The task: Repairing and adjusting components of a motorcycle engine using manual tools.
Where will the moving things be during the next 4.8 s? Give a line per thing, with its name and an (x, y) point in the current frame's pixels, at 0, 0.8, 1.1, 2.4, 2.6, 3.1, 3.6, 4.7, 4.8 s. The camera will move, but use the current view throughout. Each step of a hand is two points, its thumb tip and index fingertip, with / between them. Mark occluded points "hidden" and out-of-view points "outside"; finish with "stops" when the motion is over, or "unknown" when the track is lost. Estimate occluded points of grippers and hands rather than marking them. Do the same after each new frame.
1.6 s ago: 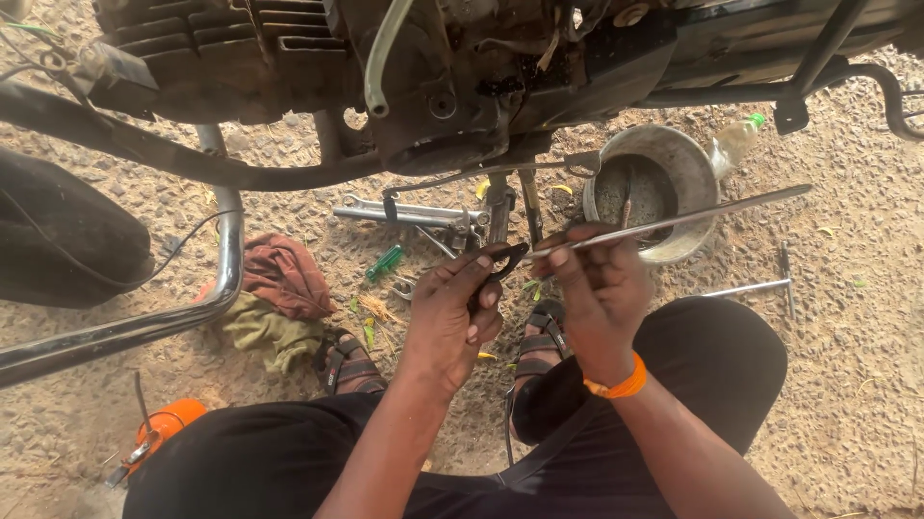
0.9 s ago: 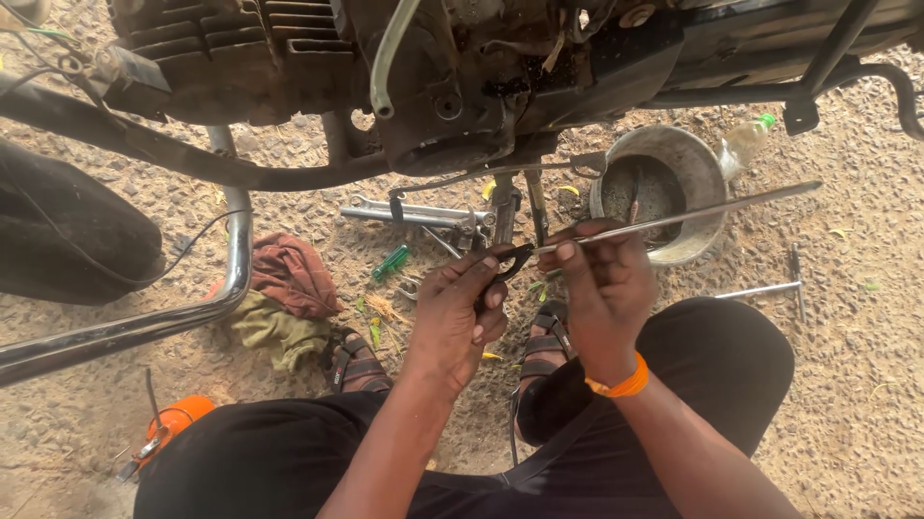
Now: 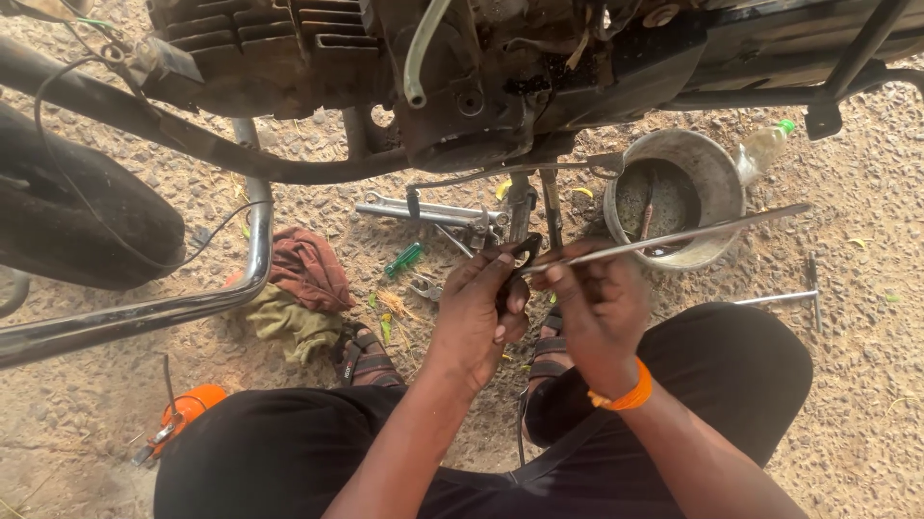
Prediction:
black flange gasket: (521, 255) (516, 254) (520, 255) (527, 254) (536, 269) (535, 275) (529, 286) (524, 297) (527, 281)
long flat metal scraper: (667, 238) (682, 262) (689, 257) (717, 265) (723, 277) (731, 296) (750, 255) (635, 291) (626, 294)
left hand: (505, 258)/(521, 255) (498, 257)/(513, 263) (502, 256)/(522, 256) (508, 261)/(529, 254) (514, 267)/(540, 257) (520, 270)/(544, 265) (518, 274)/(553, 273) (515, 275)/(541, 295) (512, 267)/(536, 308)
right hand: (560, 267)/(572, 249) (565, 266)/(577, 251) (571, 265)/(584, 251) (585, 270)/(603, 256) (585, 284)/(603, 268) (581, 297)/(601, 277) (618, 252)/(636, 244) (549, 299)/(560, 267) (548, 281)/(554, 274)

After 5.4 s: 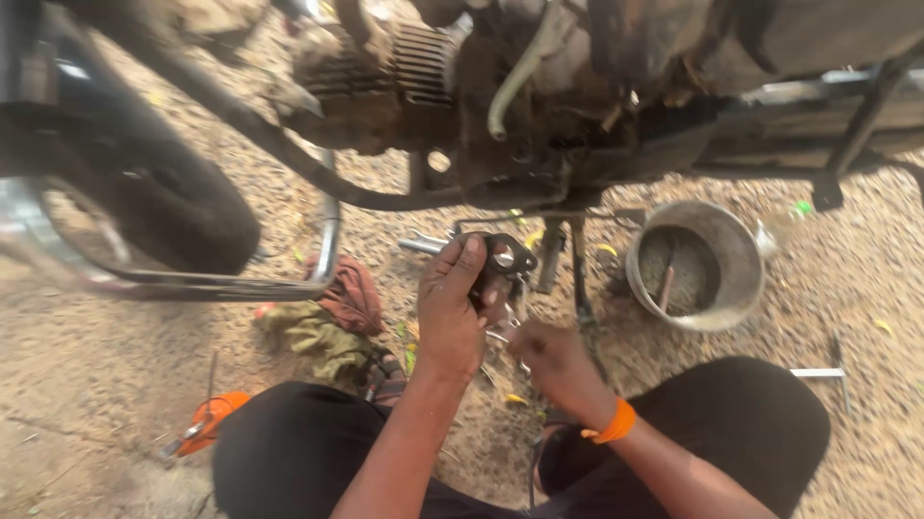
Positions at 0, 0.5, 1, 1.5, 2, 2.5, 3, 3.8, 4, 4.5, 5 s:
black flange gasket: (504, 261) (495, 248) (426, 121) hidden hidden hidden hidden hidden hidden hidden hidden
left hand: (476, 241)/(499, 254) (459, 223)/(488, 246) (389, 113)/(398, 116) (396, 60)/(398, 71) (429, 64)/(410, 35) (431, 63)/(410, 29) (415, 46)/(416, 53) (406, 53)/(404, 46) (407, 60)/(405, 48) (409, 53)/(411, 55) (375, 48)/(373, 25)
right hand: (524, 344)/(516, 345) (514, 298)/(508, 280) (456, 127)/(461, 117) (429, 64)/(437, 62) (444, 95)/(469, 50) (471, 61)/(457, 28) (485, 77)/(462, 56) (470, 65)/(454, 36) (460, 81)/(450, 52) (462, 79)/(447, 45) (461, 65)/(451, 35)

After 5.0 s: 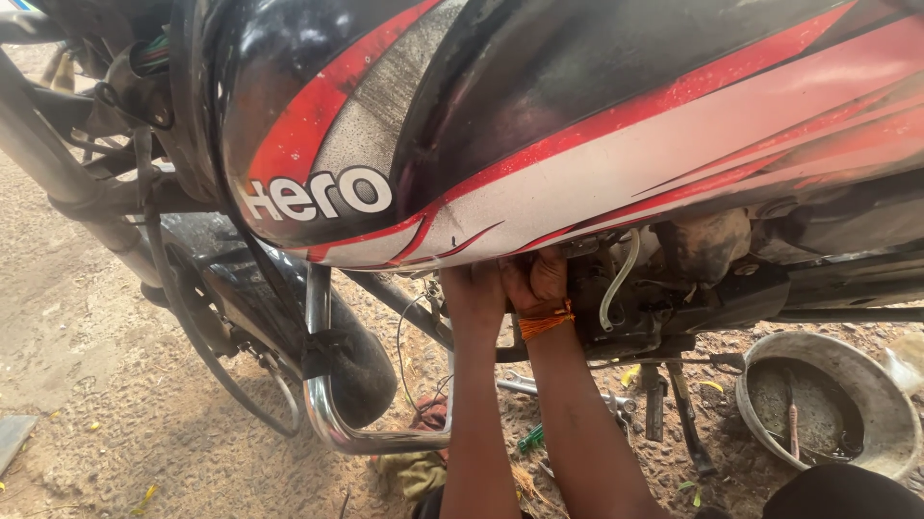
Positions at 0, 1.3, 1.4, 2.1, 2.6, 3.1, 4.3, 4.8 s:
black flange gasket: hidden (547, 304) (542, 293) (493, 283) (484, 280) (511, 286) hidden hidden
left hand: (489, 251)/(487, 235) (529, 321)/(518, 299) (526, 310)/(519, 292) (514, 285)/(510, 272) (504, 279)/(497, 260) (492, 277)/(495, 267) (476, 261)/(465, 248) (468, 251)/(451, 235)
right hand: (542, 241)/(533, 218) (544, 235)/(528, 222) (544, 238)/(523, 228) (550, 248)/(533, 237) (549, 247)/(528, 233) (527, 299)/(530, 284) (513, 252)/(519, 247) (508, 256)/(512, 244)

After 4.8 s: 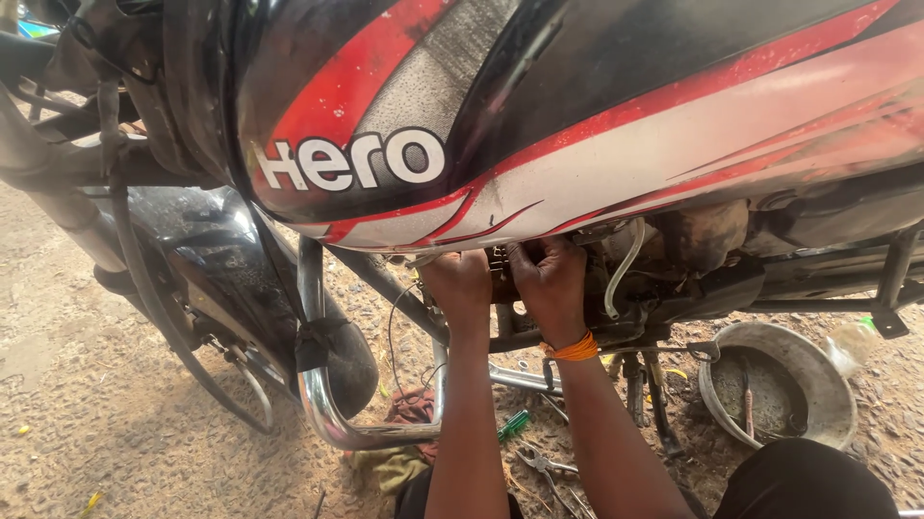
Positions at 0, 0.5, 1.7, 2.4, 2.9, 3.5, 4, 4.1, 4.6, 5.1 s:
left hand: (466, 233)/(449, 216) (474, 237)/(464, 232) (494, 239)/(487, 228) (494, 237)/(478, 221) (483, 242)/(477, 227) (476, 241)/(478, 242) (480, 238)/(474, 226) (480, 241)/(475, 228) (485, 237)/(482, 222) (486, 238)/(481, 237)
right hand: (509, 238)/(512, 226) (514, 242)/(518, 228) (546, 245)/(534, 222) (546, 235)/(530, 230) (545, 231)/(529, 237) (561, 227)/(523, 229) (562, 238)/(541, 246) (562, 221)/(529, 225) (564, 238)/(523, 223) (563, 234)/(531, 221)

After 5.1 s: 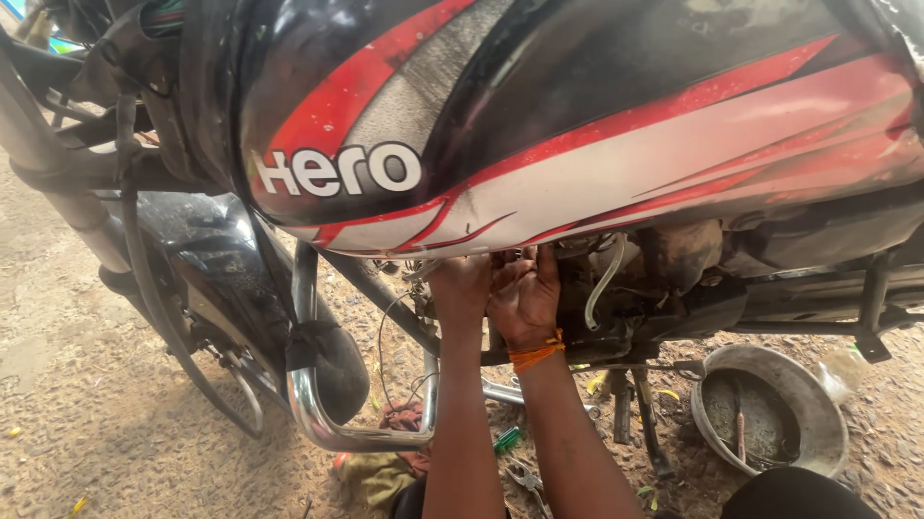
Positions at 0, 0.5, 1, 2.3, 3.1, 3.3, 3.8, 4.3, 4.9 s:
left hand: (476, 246)/(472, 245) (491, 243)/(499, 245) (488, 236)/(498, 245) (470, 222)/(484, 234) (485, 210)/(494, 221) (482, 210)/(493, 221) (486, 210)/(489, 219) (481, 214)/(485, 221) (477, 209)/(489, 237)
right hand: (549, 244)/(521, 231) (557, 241)/(519, 218) (553, 238)/(515, 222) (551, 221)/(511, 214) (552, 220)/(515, 216) (556, 221)/(515, 207) (562, 225)/(520, 200) (568, 226)/(509, 210) (566, 260)/(513, 246)

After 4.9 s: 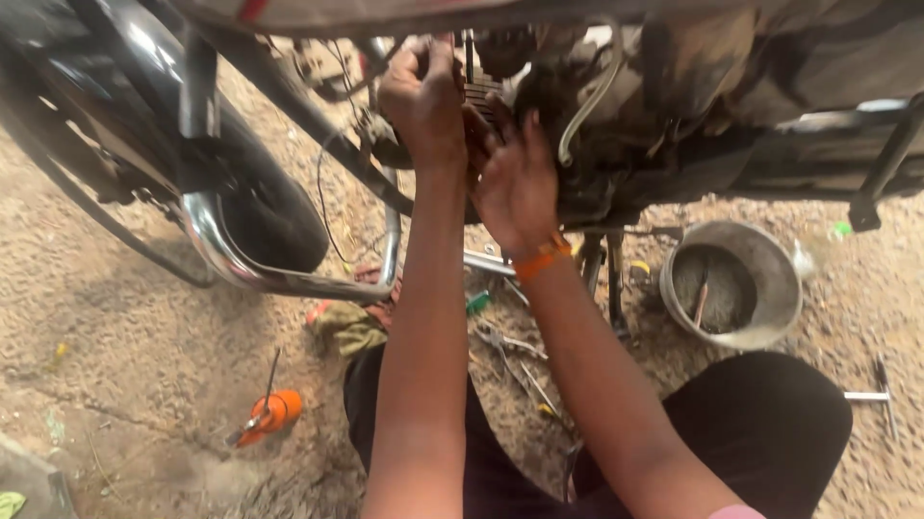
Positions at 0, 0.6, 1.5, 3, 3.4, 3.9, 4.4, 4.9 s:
small steel spanner: hidden (534, 323) (564, 316) (505, 70) (498, 60) (500, 61) stops
left hand: (437, 36)/(451, 77) (475, 109)/(457, 123) (450, 25)/(471, 53) (459, 60)/(458, 14) (456, 27)/(471, 43) (444, 42)/(461, 28) (443, 38)/(466, 18) (441, 58)/(465, 33)
right hand: (543, 113)/(482, 96) (531, 365)/(535, 364) (540, 337)/(539, 336) (468, 106)/(479, 122) (471, 69)/(487, 88) outside (472, 124)/(479, 128) (485, 72)/(492, 78)

